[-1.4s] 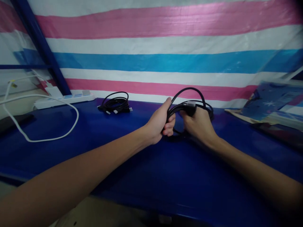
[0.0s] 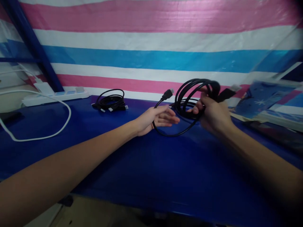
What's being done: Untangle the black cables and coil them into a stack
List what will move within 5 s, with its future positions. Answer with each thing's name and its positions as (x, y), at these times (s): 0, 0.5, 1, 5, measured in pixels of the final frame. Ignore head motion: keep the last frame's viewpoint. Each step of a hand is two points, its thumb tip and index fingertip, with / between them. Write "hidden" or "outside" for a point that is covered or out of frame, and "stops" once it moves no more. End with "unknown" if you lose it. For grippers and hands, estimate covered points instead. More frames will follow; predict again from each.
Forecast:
black HDMI cable: (190, 104) (170, 120) (170, 123) hidden
left hand: (170, 104)/(173, 114) (170, 82)/(176, 90) (187, 90)/(178, 105) unknown
right hand: (196, 95)/(199, 93) (179, 111)/(168, 105) (178, 114)/(171, 106) (193, 119)/(188, 117)

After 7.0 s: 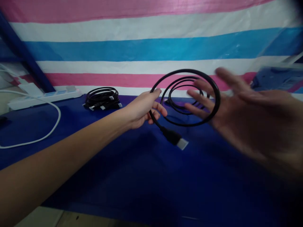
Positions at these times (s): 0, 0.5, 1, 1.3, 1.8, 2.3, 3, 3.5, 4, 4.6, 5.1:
black HDMI cable: (186, 99) (170, 101) (172, 101) (168, 103) (170, 105) (173, 110) (174, 107) (168, 109) (171, 111) (174, 108) (166, 112)
left hand: (165, 90)/(167, 101) (148, 100)/(146, 91) (172, 101)/(160, 107) (148, 78)/(150, 93) (153, 105)/(160, 100) (159, 104)/(155, 114) (161, 114)/(163, 119) (151, 119)/(156, 125) (152, 124)/(157, 128) (157, 120)/(151, 132) (149, 104)/(167, 82)
right hand: (236, 90)/(201, 71) (141, 110)/(140, 122) (147, 116)/(147, 114) (142, 128)/(144, 139) (151, 114)/(151, 132) (147, 142)/(146, 144) (152, 132)/(144, 125) (151, 136)/(142, 125) (149, 140)/(143, 129) (152, 133)/(147, 125) (157, 118)/(151, 128)

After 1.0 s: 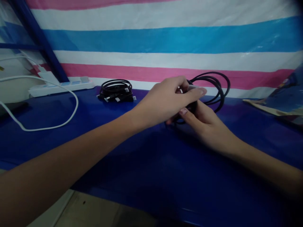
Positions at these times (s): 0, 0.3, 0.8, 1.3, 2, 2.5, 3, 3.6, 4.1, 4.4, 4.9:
black HDMI cable: (201, 95) (197, 96) (197, 99) (200, 104) (201, 102) (193, 104) (196, 106) (201, 102) (195, 105) (189, 110) (189, 106)
left hand: (210, 91)/(191, 99) (182, 65)/(180, 83) (179, 97)/(185, 93) (185, 97)/(178, 108) (188, 107)/(190, 113) (174, 112)/(179, 119) (175, 118)/(181, 123) (182, 114)/(175, 126) (178, 95)/(204, 71) (192, 108)/(201, 107) (191, 101)/(197, 86)
right hand: (177, 107)/(172, 107) (172, 120)/(169, 132) (185, 105)/(182, 125) (173, 136)/(170, 138) (177, 126)/(168, 118) (176, 130)/(167, 117) (174, 135)/(167, 122) (177, 127)/(171, 119) (196, 109)/(182, 120) (213, 105)/(198, 132) (194, 99)/(203, 101)

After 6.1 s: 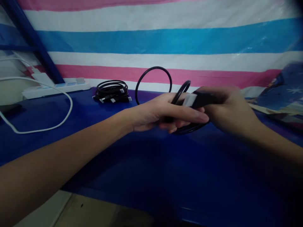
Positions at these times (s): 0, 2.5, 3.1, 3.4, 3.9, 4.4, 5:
black HDMI cable: (182, 106) (196, 109) (198, 110) (191, 96) (192, 112) (190, 111) (199, 114)
left hand: (205, 119)/(194, 120) (206, 130)/(191, 128) (189, 111)/(179, 115) (182, 87)/(172, 94) (206, 118)/(182, 113) (190, 108)/(179, 107) (213, 112)/(176, 113)

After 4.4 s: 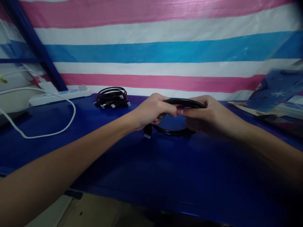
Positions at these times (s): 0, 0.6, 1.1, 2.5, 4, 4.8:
black HDMI cable: (179, 116) (185, 119) (178, 117) (180, 116) (181, 122) (180, 122)
left hand: (179, 114)/(169, 113) (196, 117)/(166, 118) (180, 111)/(164, 112) (186, 114)/(176, 114) (185, 138)/(173, 139) (178, 135)/(171, 136)
right hand: (174, 113)/(181, 117) (194, 90)/(204, 117) (173, 115)/(192, 119) (178, 111)/(186, 119) (177, 140)/(181, 134) (175, 135)/(183, 134)

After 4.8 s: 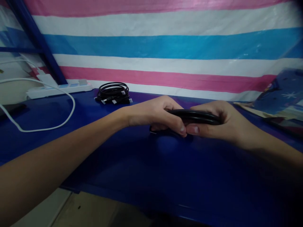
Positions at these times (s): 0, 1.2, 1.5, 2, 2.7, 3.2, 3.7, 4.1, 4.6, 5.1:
black HDMI cable: (188, 120) (190, 119) (190, 120) (190, 120) (189, 121) (187, 112) (185, 114) (182, 111) (117, 60) (110, 89)
left hand: (188, 134)/(178, 134) (188, 136)/(178, 134) (189, 133)/(180, 135) (193, 137)/(180, 134) (186, 136)/(178, 133) (202, 105)/(179, 109) (201, 93)/(169, 106) (198, 75)/(172, 104) (84, 61)/(88, 68) unknown
right hand: (183, 134)/(190, 133) (184, 134)/(194, 135) (184, 137)/(200, 134) (184, 136)/(203, 132) (183, 134)/(203, 134) (192, 108)/(212, 119) (203, 93)/(211, 121) (197, 96)/(213, 120) (101, 67)/(113, 70) (108, 93)/(111, 90)

